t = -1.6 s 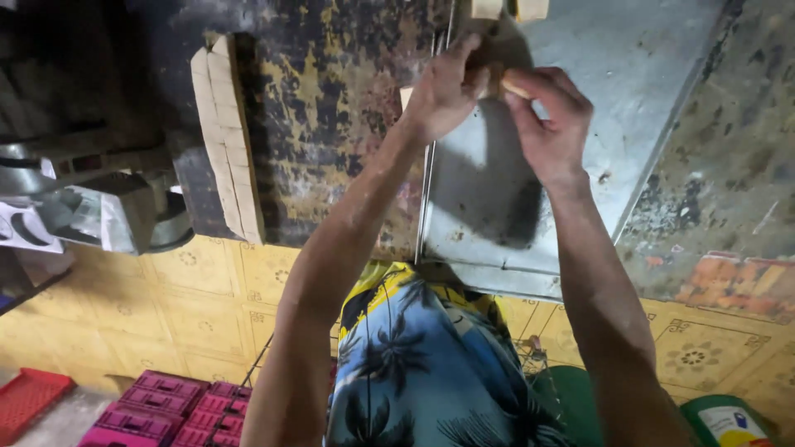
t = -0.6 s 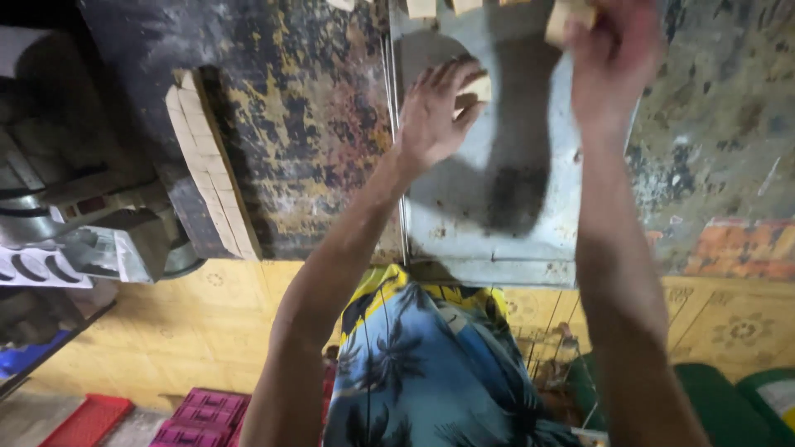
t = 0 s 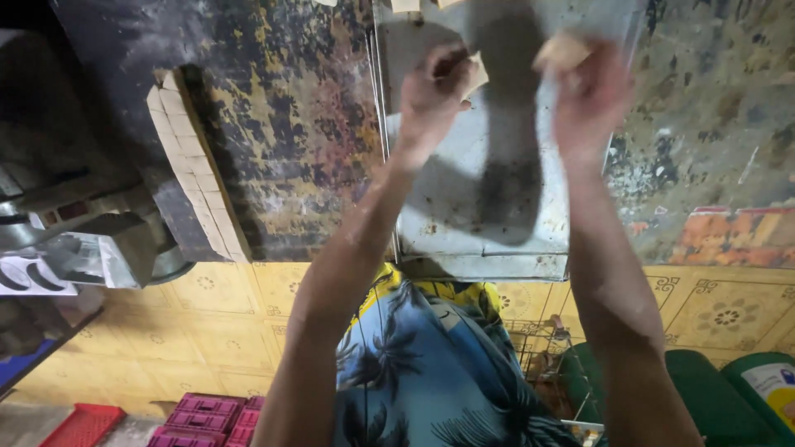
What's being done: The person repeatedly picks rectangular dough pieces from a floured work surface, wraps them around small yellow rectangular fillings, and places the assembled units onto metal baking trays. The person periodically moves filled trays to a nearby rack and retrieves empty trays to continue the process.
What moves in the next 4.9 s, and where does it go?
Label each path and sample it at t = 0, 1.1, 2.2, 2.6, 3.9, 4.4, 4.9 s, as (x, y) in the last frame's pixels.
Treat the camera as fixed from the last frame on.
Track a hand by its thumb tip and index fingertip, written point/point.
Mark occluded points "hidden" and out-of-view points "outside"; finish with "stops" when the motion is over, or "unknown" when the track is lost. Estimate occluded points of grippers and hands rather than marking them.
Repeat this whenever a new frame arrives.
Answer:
scored dough strip: (206, 168) (185, 183) (182, 200) (169, 188) (222, 203) stops
long curved dough strip: (184, 171) (184, 171) (173, 215) (137, 196) (184, 172) stops
triangular dough scrap: hidden hidden (263, 95) (308, 46) stops
square dough piece: hidden hidden hidden hidden (305, 164) (398, 141) (374, 100)
left hand: (472, 74)/(472, 71) (186, 132)/(186, 137) (158, 122)/(142, 96) (102, 108)/(103, 99) (277, 183)/(290, 174) (393, 153)/(382, 136) (360, 115)/(357, 95)
right hand: (550, 53)/(572, 37) (423, 79)/(403, 67) (183, 87)/(176, 72) (156, 113)/(159, 94) (281, 206)/(281, 178) (414, 158)/(403, 138) (404, 52)/(400, 40)

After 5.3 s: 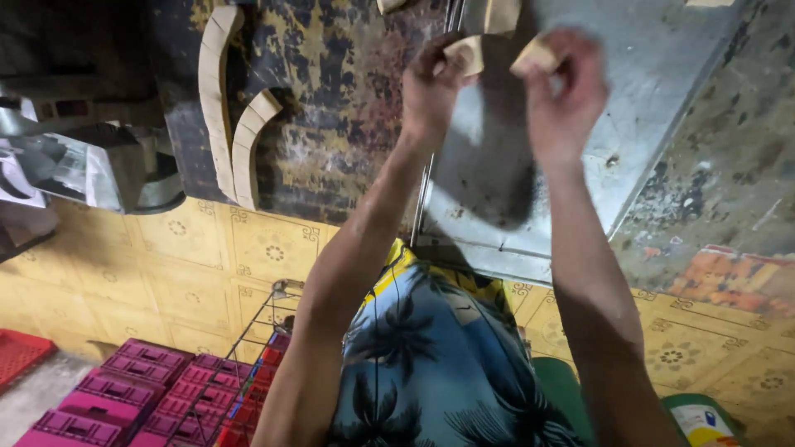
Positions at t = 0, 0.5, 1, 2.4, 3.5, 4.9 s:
scored dough strip: (246, 147) (246, 147) (258, 120) (464, 130) (478, 143) (498, 143)
square dough piece: (466, 56) (550, 26) stops
square dough piece: (534, 57) (590, 31) (604, 36) stops
square dough piece: hidden hidden hidden (646, 84) (656, 51) (656, 51)
square dough piece: hidden hidden hidden hidden (522, 145) (498, 74)
left hand: (466, 57)/(464, 42) (502, 94)/(502, 62) (245, 149)/(226, 118) (519, 128)/(514, 102) (513, 136)/(515, 118) (500, 158)/(506, 119)
right hand: (526, 64)/(532, 48) (609, 28)/(621, 19) (300, 124)/(308, 100) (664, 89)/(681, 67) (533, 145)/(538, 135) (557, 130)/(545, 116)

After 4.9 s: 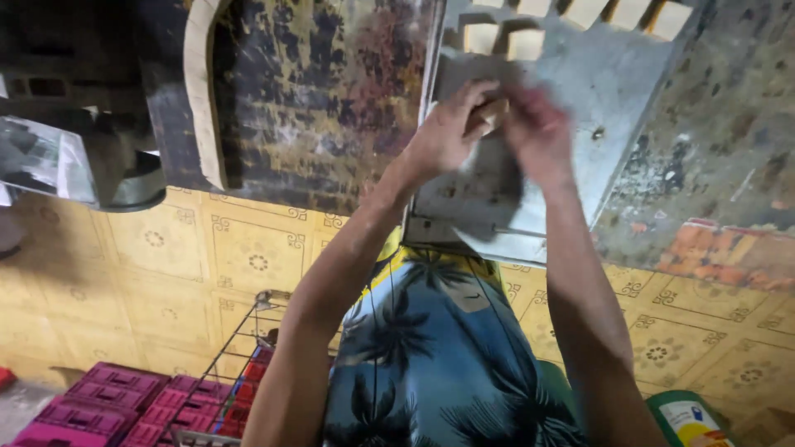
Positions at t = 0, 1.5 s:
scored dough strip: (482, 117) (515, 113)
left hand: (486, 121)/(490, 79) (512, 112)/(507, 98)
right hand: (539, 91)/(527, 77) (574, 78)/(593, 45)

